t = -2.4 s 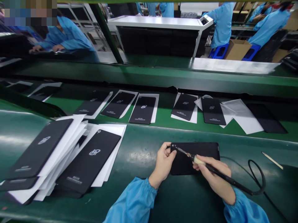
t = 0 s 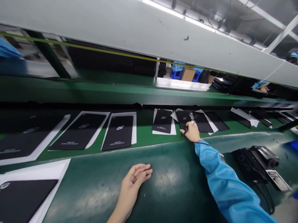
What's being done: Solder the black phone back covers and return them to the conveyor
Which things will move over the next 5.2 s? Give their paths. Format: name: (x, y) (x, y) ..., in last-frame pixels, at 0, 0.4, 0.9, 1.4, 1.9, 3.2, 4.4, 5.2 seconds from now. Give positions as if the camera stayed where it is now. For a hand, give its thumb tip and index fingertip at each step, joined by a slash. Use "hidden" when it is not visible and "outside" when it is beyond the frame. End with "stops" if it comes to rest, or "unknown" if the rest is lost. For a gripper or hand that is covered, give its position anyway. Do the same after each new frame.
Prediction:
corded soldering iron: (190, 126) (213, 120) (186, 151) (171, 175) (169, 175) (168, 170) (170, 178) (176, 157)
black phone back cover: (184, 120) (197, 117) (158, 172) (154, 171) (154, 171) (156, 172) (157, 171) (158, 174)
right hand: (169, 130)/(172, 128) (196, 122)/(193, 119) (170, 153)/(167, 146) (156, 181)/(151, 180) (152, 182)/(145, 181) (152, 177)/(145, 177) (152, 182)/(147, 179) (160, 160)/(156, 159)

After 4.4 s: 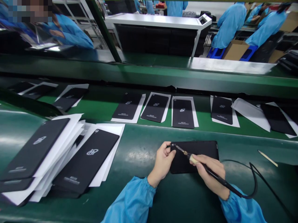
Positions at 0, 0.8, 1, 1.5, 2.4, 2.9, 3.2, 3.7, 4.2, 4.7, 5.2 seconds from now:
corded soldering iron: (206, 168) (215, 150) (237, 145) (268, 121) outside (233, 145) (236, 155) (207, 164) (206, 163) (208, 159) (207, 157)
black phone back cover: (194, 157) (202, 159) (218, 147) (290, 118) stops
black phone back cover: (222, 110) (222, 110) (222, 110) (222, 110) (256, 113) (195, 159) stops
left hand: (166, 151)/(162, 148) (166, 150)/(162, 145) (166, 147)/(163, 142) (168, 148)/(166, 144) (164, 147)/(163, 144) (163, 150)/(162, 146) (165, 152)/(160, 147) stops
right hand: (184, 164)/(179, 160) (193, 147)/(189, 145) (212, 138)/(207, 137) (230, 115)/(235, 114) (261, 116)/(251, 114) (205, 145)/(201, 138) (210, 153)/(207, 142) (184, 163)/(180, 160) (183, 161)/(178, 158) (184, 158)/(180, 155) (183, 156)/(179, 153)

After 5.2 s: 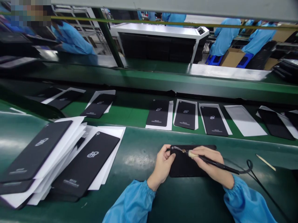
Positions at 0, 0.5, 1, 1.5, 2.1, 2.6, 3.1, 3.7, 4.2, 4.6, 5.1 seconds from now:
corded soldering iron: (205, 159) (205, 162) (209, 167) (206, 170) (203, 171) (208, 173) (239, 148) (257, 133) (259, 135) (291, 131) (231, 152)
black phone back cover: (193, 160) (193, 161) (193, 160) (193, 160) (193, 160) (192, 161) (206, 151) (276, 123) stops
black phone back cover: (213, 120) (213, 120) (213, 120) (213, 120) (213, 120) (213, 120) (213, 120) (213, 120) (295, 122) outside (211, 165)
left hand: (165, 155)/(161, 151) (165, 155)/(161, 151) (166, 154)/(161, 151) (165, 154)/(161, 151) (166, 154)/(161, 150) (165, 154)/(161, 150) (167, 150)/(164, 146) (168, 151)/(166, 148) (167, 152)/(165, 149) (167, 152)/(165, 149) (163, 152)/(162, 146)
right hand: (183, 159)/(178, 156) (182, 160)/(178, 158) (185, 163)/(183, 160) (184, 165)/(180, 163) (183, 166)/(179, 163) (188, 170)/(186, 163) (213, 141)/(208, 141) (220, 129)/(227, 126) (223, 132)/(228, 128) (255, 129)/(251, 120) (208, 147)/(204, 148)

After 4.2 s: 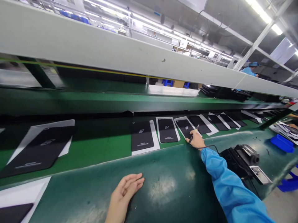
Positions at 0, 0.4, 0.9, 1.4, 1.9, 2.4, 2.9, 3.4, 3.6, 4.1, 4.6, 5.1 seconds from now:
corded soldering iron: (193, 134) (203, 128) (176, 155) (169, 170) (158, 182) (158, 182) (159, 179) (157, 173) (157, 171) (158, 173) (158, 174) (162, 181)
black phone back cover: (186, 128) (198, 125) (134, 184) (117, 185) (119, 182) (126, 180) (135, 178) (141, 178) (143, 177) (148, 177) (150, 178) (153, 177)
right hand: (175, 139)/(177, 135) (189, 131)/(186, 125) (163, 158)/(160, 160) (155, 179)/(149, 171) (143, 192)/(136, 189) (141, 192)/(134, 190) (142, 188)/(135, 187) (140, 183)/(133, 182) (139, 181)/(133, 180) (141, 181)/(136, 181) (140, 183)/(135, 181) (144, 187)/(141, 182)

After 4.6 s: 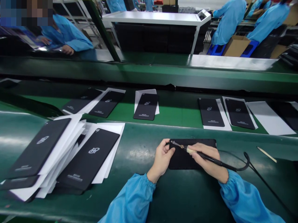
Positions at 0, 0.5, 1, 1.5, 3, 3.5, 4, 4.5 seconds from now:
corded soldering iron: (203, 155) (207, 163) (204, 163) (218, 161) (248, 117) (251, 111) (228, 142) (218, 159)
black phone back cover: (192, 154) (193, 154) (193, 154) (193, 154) outside stops
black phone back cover: (239, 113) (239, 113) (239, 113) (239, 113) (244, 107) (236, 102) (201, 156) (190, 155)
right hand: (180, 154)/(176, 151) (183, 159)/(182, 154) (181, 159)/(179, 154) (192, 156)/(189, 148) (211, 118)/(218, 115) (222, 110)/(221, 107) (204, 136)/(199, 137) (194, 157)/(190, 149)

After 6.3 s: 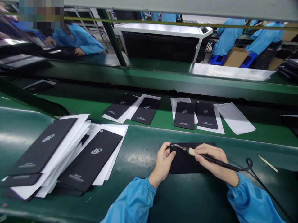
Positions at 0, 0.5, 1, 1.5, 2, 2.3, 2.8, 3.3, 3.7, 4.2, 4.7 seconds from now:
corded soldering iron: (206, 157) (205, 159) (210, 163) (207, 165) (201, 174) (206, 177) (221, 154) (295, 123) (240, 125) (266, 124) (264, 144)
black phone back cover: (192, 158) (193, 158) (194, 158) (194, 158) (195, 158) (195, 159) (209, 165) (284, 118) (292, 124) stops
black phone back cover: (206, 115) (206, 115) (206, 115) (206, 115) (206, 115) (206, 115) (206, 115) (206, 115) (273, 113) outside hidden
left hand: (165, 152)/(161, 149) (165, 152)/(161, 149) (165, 152)/(162, 148) (166, 152)/(162, 149) (166, 153)/(162, 148) (166, 153)/(161, 148) (169, 151)/(165, 146) (170, 151)/(168, 147) (170, 151)/(168, 147) (169, 151)/(168, 148) (162, 148)/(161, 144)
right hand: (184, 157)/(180, 156) (184, 159)/(180, 157) (186, 160)/(184, 160) (186, 161)/(183, 162) (182, 169)/(179, 167) (188, 172)/(185, 168) (200, 145)/(196, 147) (248, 119)/(249, 116) (206, 125)/(211, 123) (236, 120)/(236, 116) (232, 137)/(227, 138)

